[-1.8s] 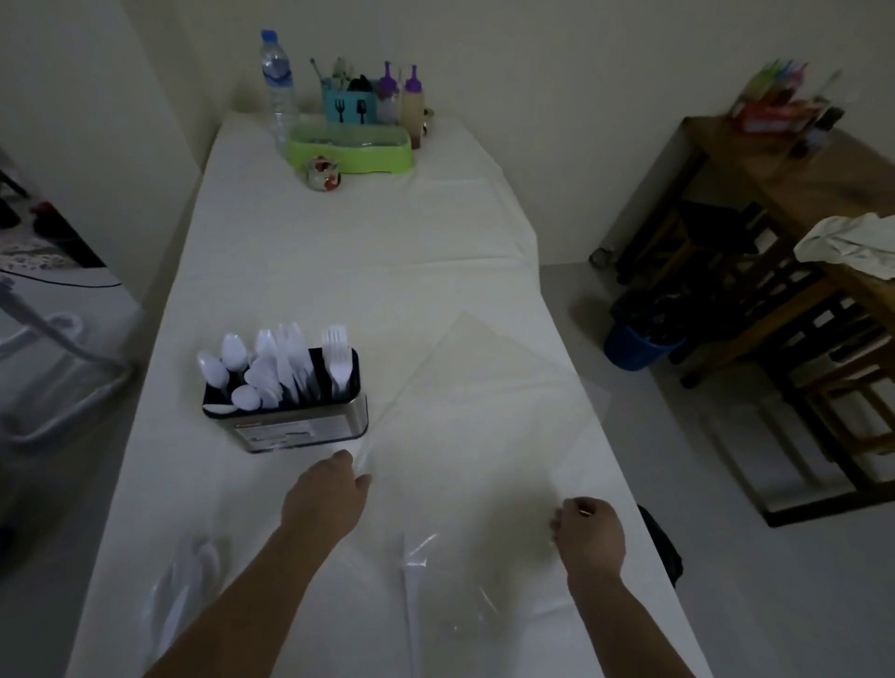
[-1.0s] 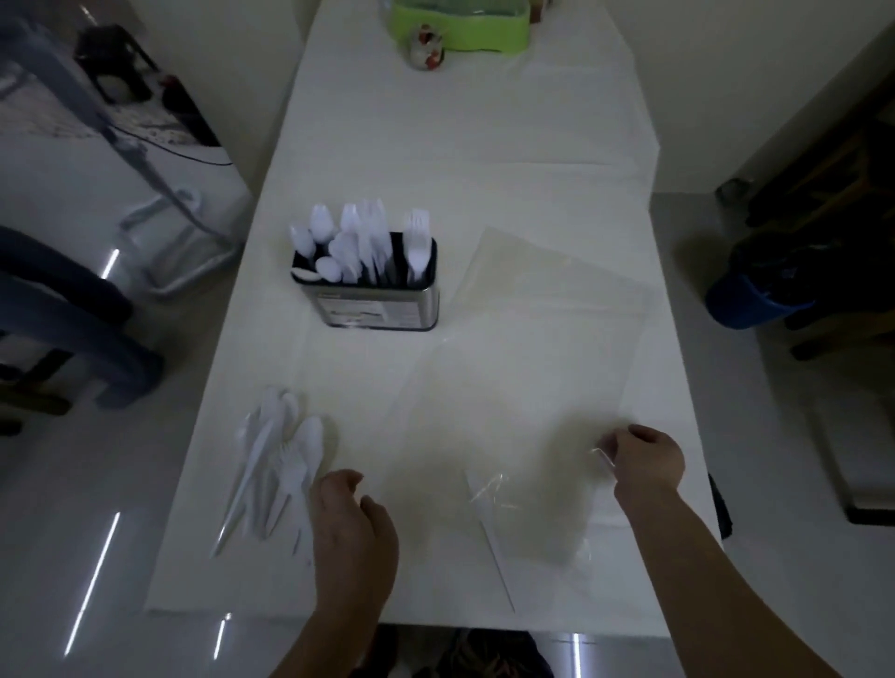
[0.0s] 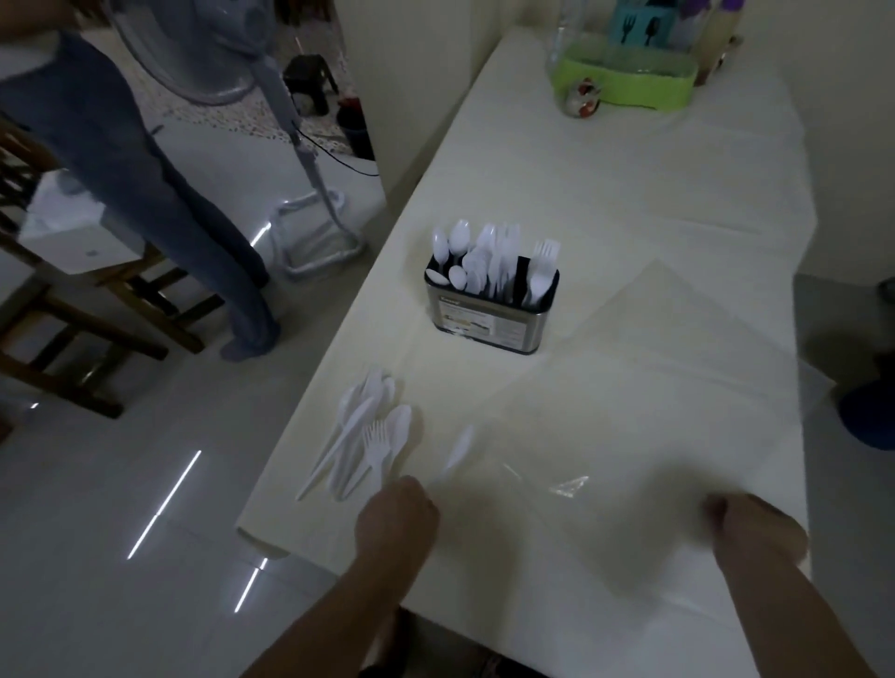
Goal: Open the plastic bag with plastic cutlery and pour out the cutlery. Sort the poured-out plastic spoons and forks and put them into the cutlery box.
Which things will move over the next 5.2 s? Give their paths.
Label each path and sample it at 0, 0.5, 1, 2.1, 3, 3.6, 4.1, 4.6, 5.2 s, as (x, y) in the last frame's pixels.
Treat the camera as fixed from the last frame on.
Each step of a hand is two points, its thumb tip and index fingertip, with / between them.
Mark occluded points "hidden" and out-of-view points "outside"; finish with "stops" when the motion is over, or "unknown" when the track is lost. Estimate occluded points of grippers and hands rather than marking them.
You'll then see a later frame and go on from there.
clear plastic bag: (648, 422) (665, 412) (666, 374) (685, 316) (636, 326) stops
white plastic knife: (452, 464) (417, 462) stops
left hand: (424, 493)/(418, 502) (338, 504)/(328, 509) (547, 400)/(528, 394) (576, 368)/(576, 351) (414, 435)/(426, 415) (305, 452)/(309, 439) (339, 450)/(337, 460) (347, 447)/(344, 461) (301, 420)/(312, 431)

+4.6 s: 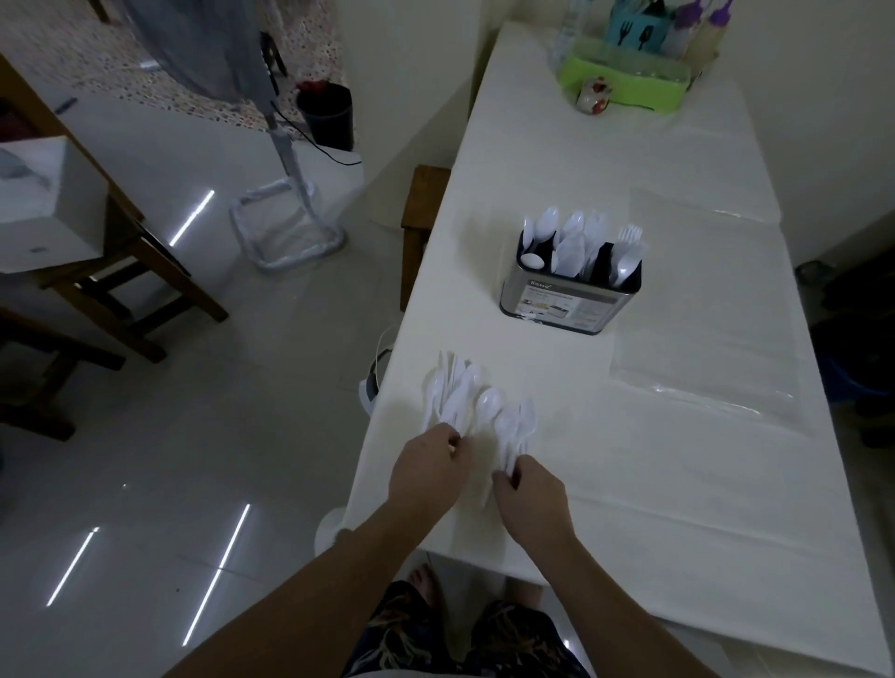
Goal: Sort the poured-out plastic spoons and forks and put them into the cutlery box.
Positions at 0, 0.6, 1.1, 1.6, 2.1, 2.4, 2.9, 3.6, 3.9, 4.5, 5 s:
white plastic fork: hidden (407, 400) (424, 415) (408, 410) (427, 393) (476, 370) (512, 350) (650, 250) (642, 260) (634, 273) (625, 275)
left hand: (466, 433)/(459, 448) (402, 412)/(411, 422) (432, 443)/(416, 452) (402, 430)/(406, 440) (429, 411)/(438, 427) (467, 380)/(467, 396) (505, 360)/(508, 368) (590, 327)/(595, 287) (589, 329)/(592, 286) (577, 303)/(596, 281) (452, 359)/(473, 356)
right hand: (500, 472)/(510, 490) (451, 460)/(454, 473) (456, 469)/(460, 471) (463, 465)/(464, 457) (441, 393)/(459, 378) (493, 353)/(491, 349) (536, 323)/(529, 324) (704, 202)/(692, 204) (678, 230)/(669, 230) (639, 278)/(648, 265) (539, 418)/(544, 411)

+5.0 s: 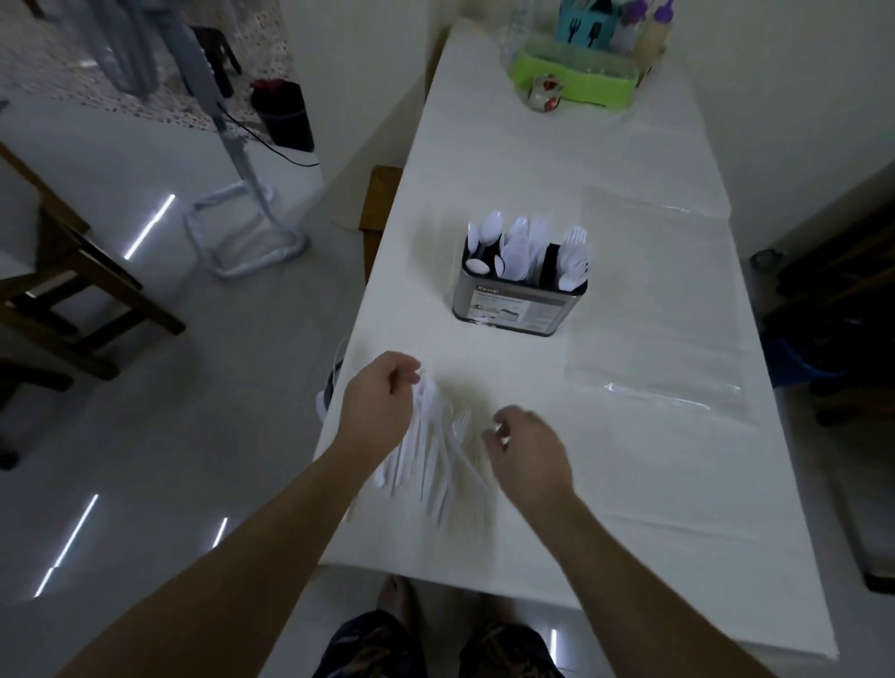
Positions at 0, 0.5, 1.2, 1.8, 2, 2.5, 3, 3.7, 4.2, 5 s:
bunch of white plastic knives: hidden hidden (401, 419) (396, 429) (400, 427) (401, 419) (355, 432) (349, 437) (327, 410) (324, 423)
left hand: (396, 372)/(418, 368) (370, 464)/(387, 451) (418, 434)/(425, 452) (407, 439)/(416, 444) (403, 436)/(420, 448) (411, 429)/(414, 442) (366, 429)/(371, 442) (366, 442)/(371, 446) (341, 409)/(345, 426) (339, 425)/(344, 437)
right hand: (490, 428)/(496, 420) (446, 476)/(468, 467) (425, 477)/(433, 487) (475, 484)/(482, 495) (470, 489)/(479, 501) (400, 476)/(404, 493) (417, 467)/(423, 465) (439, 453)/(443, 458) (385, 453)/(394, 467) (381, 452)/(390, 463)

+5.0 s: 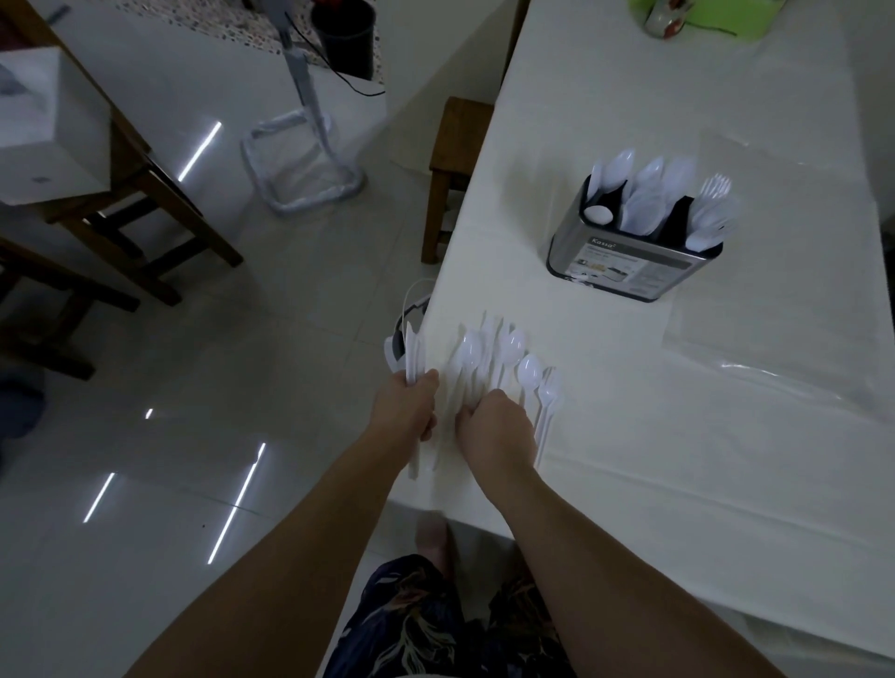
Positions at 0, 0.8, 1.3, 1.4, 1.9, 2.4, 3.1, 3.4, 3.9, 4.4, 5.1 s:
bunch of white plastic knives: (414, 370) (431, 378) (431, 374) (435, 373) (431, 372) (411, 367) (417, 364) (413, 362) (410, 366) (431, 361) (429, 366)
white plastic spoon: hidden hidden hidden hidden hidden hidden (502, 371) (502, 371) (502, 371) (502, 371) (484, 382)
left hand: (431, 374)/(433, 386) (441, 394)/(427, 397) (438, 394)/(433, 400) (440, 398)/(436, 405) (440, 395)/(430, 403) (418, 384)/(421, 393) (447, 358)/(443, 379) (435, 357)/(435, 379) (440, 367)/(432, 386) (448, 360)/(451, 383) (445, 365)/(448, 391)
right hand: (470, 406)/(478, 418) (490, 416)/(487, 431) (487, 416)/(489, 432) (488, 415)/(491, 429) (483, 390)/(482, 396) (480, 394)/(483, 400) (451, 419)/(448, 432) (467, 407)/(465, 421) (476, 425)/(474, 437) (478, 411)/(481, 422) (496, 422)/(501, 434)

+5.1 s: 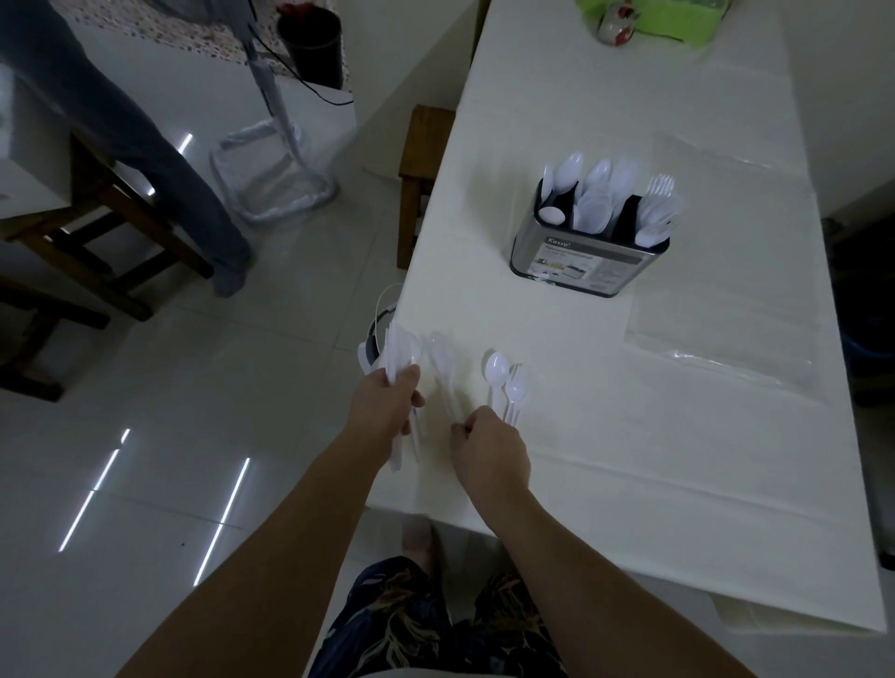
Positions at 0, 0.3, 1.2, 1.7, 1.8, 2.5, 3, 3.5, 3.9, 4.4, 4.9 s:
bunch of white plastic knives: (396, 368) (383, 364) (393, 369) (393, 370) (384, 369) (370, 383) (395, 380) (359, 378) (347, 379) (375, 377) (461, 353)
white plastic fork: (515, 398) (515, 398) (523, 403) (536, 402) (537, 402) (525, 436) stops
left hand: (411, 366)/(415, 391) (400, 365)/(407, 383) (411, 370)/(417, 383) (412, 373)/(418, 385) (403, 373)/(408, 384) (390, 386)/(397, 396) (416, 379)/(424, 401) (377, 376)/(387, 392) (364, 379)/(373, 390) (405, 373)/(404, 386) (473, 365)/(473, 381)
right hand: (463, 419)/(469, 431) (438, 429)/(444, 439) (518, 434)/(526, 449) (515, 435)/(522, 443) (518, 434)/(523, 444) (492, 430)/(491, 444) (417, 414)/(410, 431) (460, 422)/(467, 397) (463, 419)/(465, 430) (399, 426)/(400, 440) (490, 365)/(493, 359)

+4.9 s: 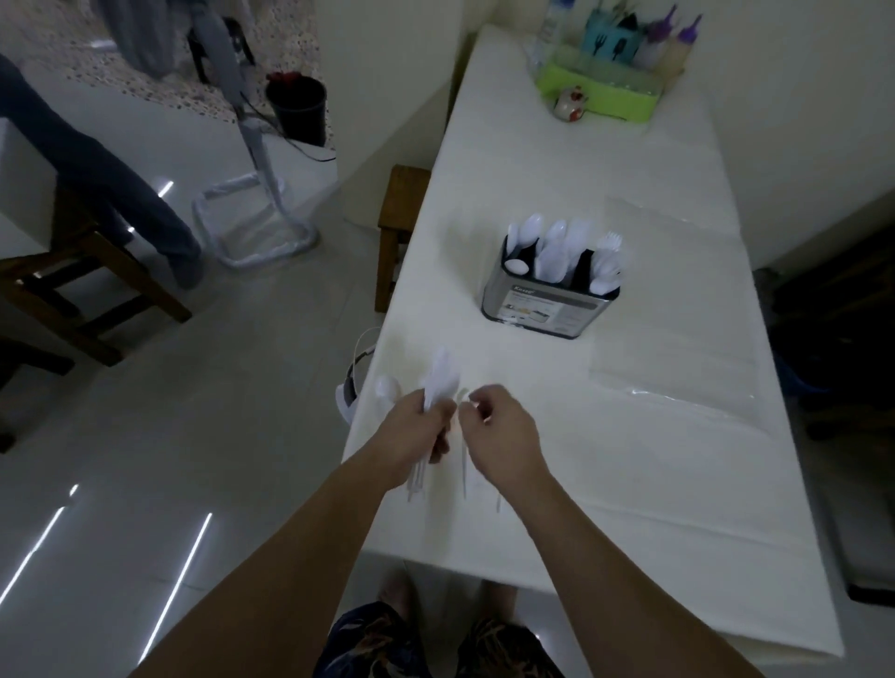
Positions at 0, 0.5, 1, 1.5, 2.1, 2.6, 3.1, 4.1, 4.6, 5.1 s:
bunch of white plastic knives: (438, 391) (526, 391) (586, 314) (620, 299) (632, 271) (644, 254) (634, 238) (578, 248) (584, 241) (587, 245)
left hand: (449, 402)/(450, 418) (547, 407)/(540, 398) (581, 317)/(571, 293) (604, 308)/(593, 307) (617, 282)/(599, 284) (563, 321)/(559, 292) (566, 320)/(569, 299) (559, 317)/(563, 297) (562, 314)/(565, 299) (535, 335)/(543, 316)
right hand: (465, 401)/(468, 396) (520, 355)/(527, 370) (591, 288)/(599, 294) (619, 279)/(625, 282) (639, 258)/(635, 263) (678, 224)/(673, 229) (671, 210)/(663, 216) (592, 252)/(588, 234) (589, 249)/(601, 223) (592, 259)/(602, 242)

